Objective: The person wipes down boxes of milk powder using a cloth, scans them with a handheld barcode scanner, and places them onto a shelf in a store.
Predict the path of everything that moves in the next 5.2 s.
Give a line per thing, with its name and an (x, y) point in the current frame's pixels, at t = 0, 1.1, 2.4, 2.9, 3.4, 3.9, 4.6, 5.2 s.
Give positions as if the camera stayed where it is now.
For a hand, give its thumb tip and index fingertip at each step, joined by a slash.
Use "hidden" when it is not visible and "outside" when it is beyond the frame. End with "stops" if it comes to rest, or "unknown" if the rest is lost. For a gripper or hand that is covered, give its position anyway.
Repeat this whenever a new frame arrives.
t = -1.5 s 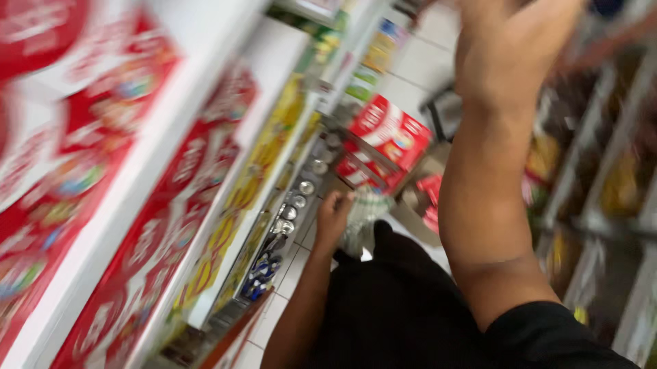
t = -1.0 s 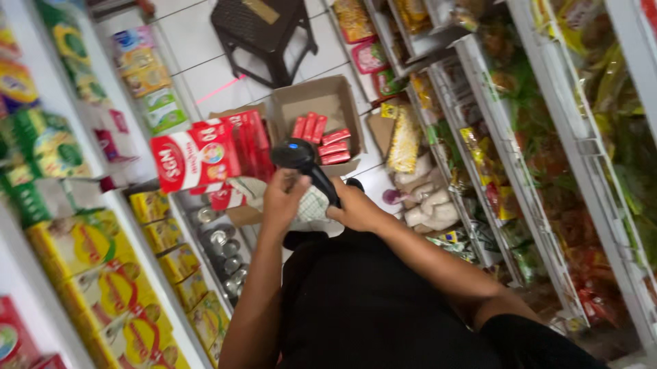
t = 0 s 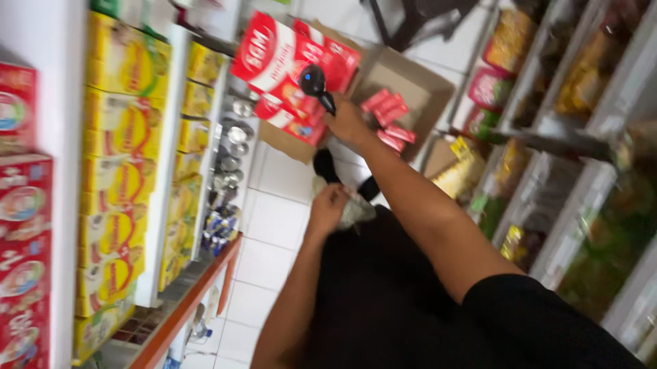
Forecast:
black handheld barcode scanner: (317, 87) (341, 191) stops
white and green checked cloth: (351, 209) (385, 173) (385, 191) (378, 185) (383, 229) (353, 258) (415, 220) (433, 202)
red SGM milk powder box: (375, 100) (375, 100) (351, 126) (349, 140) (349, 223) (310, 298) (395, 136) (405, 134)
left hand: (351, 193)/(348, 190) (387, 186)/(378, 184) (345, 136)/(339, 133) (349, 168)/(336, 164) (354, 219)/(337, 214) (339, 286)/(323, 272) (383, 157)/(368, 158) (386, 145)/(377, 139)
right hand: (329, 118)/(332, 108) (410, 208)/(406, 207) (397, 203)/(395, 207) (390, 209)/(388, 208) (385, 228)/(381, 222) (341, 243)/(341, 244) (436, 253)/(429, 260) (441, 213)/(435, 218)

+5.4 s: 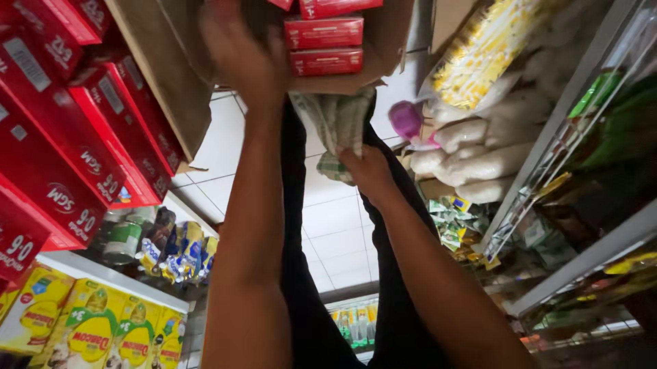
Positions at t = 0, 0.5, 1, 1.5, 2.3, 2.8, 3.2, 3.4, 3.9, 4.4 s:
white and green checked cloth: (334, 128) (326, 128) (326, 136) (318, 135) outside outside outside outside outside outside
red SGM milk powder box: (187, 124) outside stops
red SGM Eksplor 1+ milk powder box: (339, 6) (339, 6) (346, 20) outside outside hidden hidden outside outside outside
left hand: (269, 31)/(231, 13) (320, 55)/outside (327, 31)/outside (314, 11)/outside outside/(210, 359) outside outside outside outside outside
right hand: (342, 154)/(339, 159) (326, 143)/(322, 148) (326, 149)/(325, 156) (310, 151)/(309, 150) outside outside outside outside outside outside

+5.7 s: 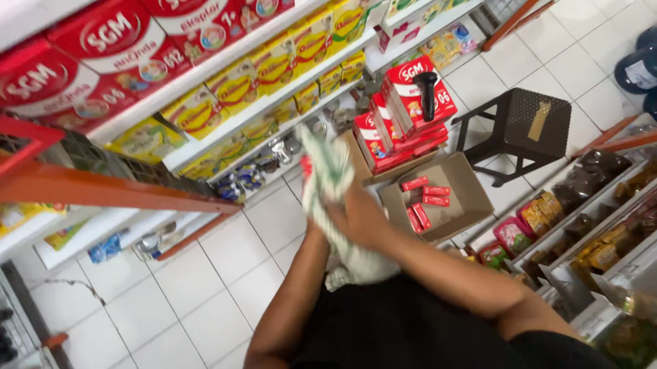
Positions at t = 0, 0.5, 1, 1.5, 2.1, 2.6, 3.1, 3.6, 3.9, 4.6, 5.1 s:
white and green checked cloth: (337, 205) (331, 219) (335, 214) (329, 214) (325, 232) (325, 219) (361, 205) (335, 224) (328, 225) (338, 239) (357, 232)
red SGM Eksplor 1+ milk powder box: (309, 169) (291, 170) (296, 170) (289, 167) (281, 177) (272, 184) (322, 166) (279, 186) (286, 189) (304, 197) (309, 145)
left hand: (313, 173)/(325, 168) (279, 176)/(297, 162) (302, 173)/(306, 153) (276, 170)/(294, 149) (278, 181)/(294, 156) (248, 209)/(284, 163) (300, 178)/(301, 153) (314, 180)/(322, 162) (328, 203)/(338, 183) (295, 207)/(292, 189) (274, 156)/(294, 138)
right hand: (326, 204)/(330, 168) (320, 220)/(317, 187) (325, 205)/(330, 172) (326, 210)/(323, 186) (316, 228)/(312, 186) (325, 166)/(330, 156) (381, 157)/(366, 153) (324, 192)/(318, 188) (326, 205)/(323, 178) (355, 218)/(356, 182) (341, 230)/(331, 222)

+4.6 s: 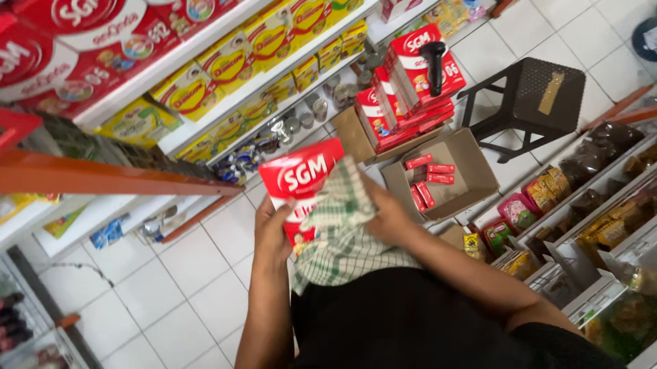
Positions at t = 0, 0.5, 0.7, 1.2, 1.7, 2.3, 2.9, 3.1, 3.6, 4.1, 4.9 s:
black handheld barcode scanner: (434, 65) (434, 65) (434, 65) (434, 65) (452, 58) (428, 91) (435, 74) (440, 65) (455, 52) (450, 57) (448, 71)
white and green checked cloth: (339, 234) (358, 224) (372, 227) hidden hidden (387, 114) (387, 115) hidden hidden hidden (391, 83)
red SGM Eksplor 1+ milk powder box: (303, 190) (309, 135) (317, 153) (368, 137) (370, 90) (346, 104) (349, 94) (346, 100) (358, 86) (377, 75) (396, 9)
left hand: (293, 200)/(290, 181) (270, 148)/(292, 128) (276, 156)/(298, 145) (331, 127)/(349, 121) (345, 98)/(348, 94) (320, 111)/(323, 104) (322, 101)/(329, 93) (322, 107)/(325, 99) (344, 99)/(333, 93) (353, 82)/(348, 77) (358, 44)/(347, 43)
right hand: (357, 212)/(358, 175) (342, 222)/(332, 214) (382, 172)/(380, 164) (386, 145)/(376, 129) (445, 70)/(456, 67) (437, 111)/(427, 98) (443, 98)/(437, 89) (446, 86)/(442, 77) (447, 62)/(458, 56) (445, 66)/(450, 60) (414, 17)/outside

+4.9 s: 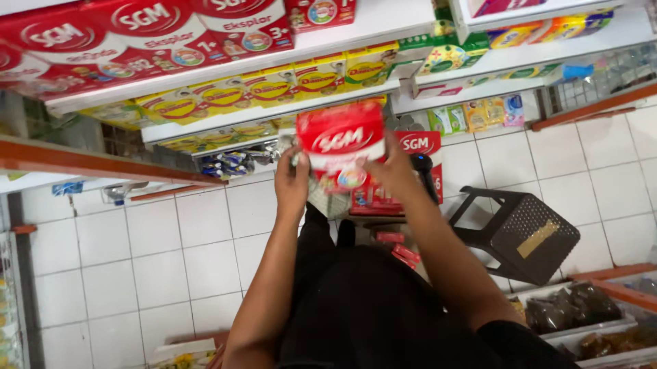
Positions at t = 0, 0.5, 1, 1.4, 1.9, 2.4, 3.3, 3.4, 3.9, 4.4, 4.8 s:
white and green checked cloth: (326, 199) (328, 125) (343, 78) (338, 80) (342, 75) (323, 134) (377, 240) (359, 246) (330, 307) outside (397, 358)
red SGM Eksplor 1+ milk powder box: (342, 146) (335, 9) outside (333, 5) (337, 3) outside (311, 59) (311, 59) hidden hidden hidden
left hand: (306, 156)/(302, 147) (339, 102)/(326, 91) (351, 62)/(339, 51) (339, 46)/(335, 44) (339, 48)/(336, 42) (314, 119)/(308, 113) (366, 246)/(367, 219) (346, 246)/(349, 223) (310, 298)/(312, 281) (363, 356)/(354, 348) (384, 329)/(379, 320)
right hand: (358, 157)/(371, 125) (350, 30)/outside (347, 7)/outside (335, 24)/outside (341, 29)/outside (338, 38)/outside (393, 238)/(389, 244) (367, 258)/(365, 259) (346, 324)/(348, 320) outside (401, 367)/(396, 360)

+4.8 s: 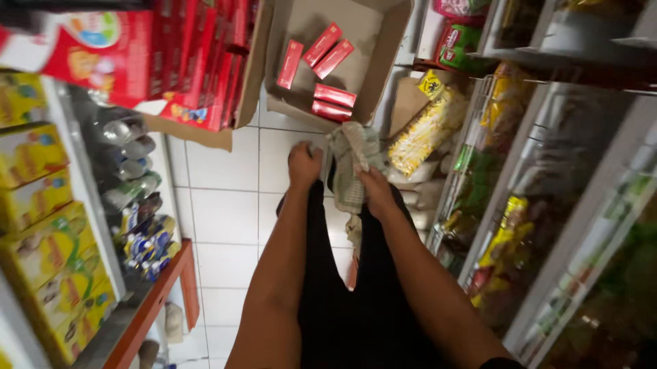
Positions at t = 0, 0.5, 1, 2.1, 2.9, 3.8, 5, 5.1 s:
white and green checked cloth: (351, 166) (325, 165) (337, 177) (194, 316) outside (197, 351) (342, 191) (339, 192)
red SGM Eksplor 1+ milk powder box: (335, 96) (335, 96) (346, 126) (291, 181) (25, 319) (162, 297) (247, 110) (246, 97)
left hand: (318, 148)/(308, 142) (297, 92)/(279, 81) (337, 126)/(336, 107) (179, 230)/(186, 202) outside (22, 364)/(65, 343) (250, 136)/(225, 125) (248, 123)/(227, 108)
right hand: (360, 171)/(355, 166) (327, 162)/(328, 160) (329, 164)/(335, 165) (203, 296)/(197, 253) outside (212, 337)/(208, 319) (351, 191)/(353, 191) (346, 186)/(352, 185)

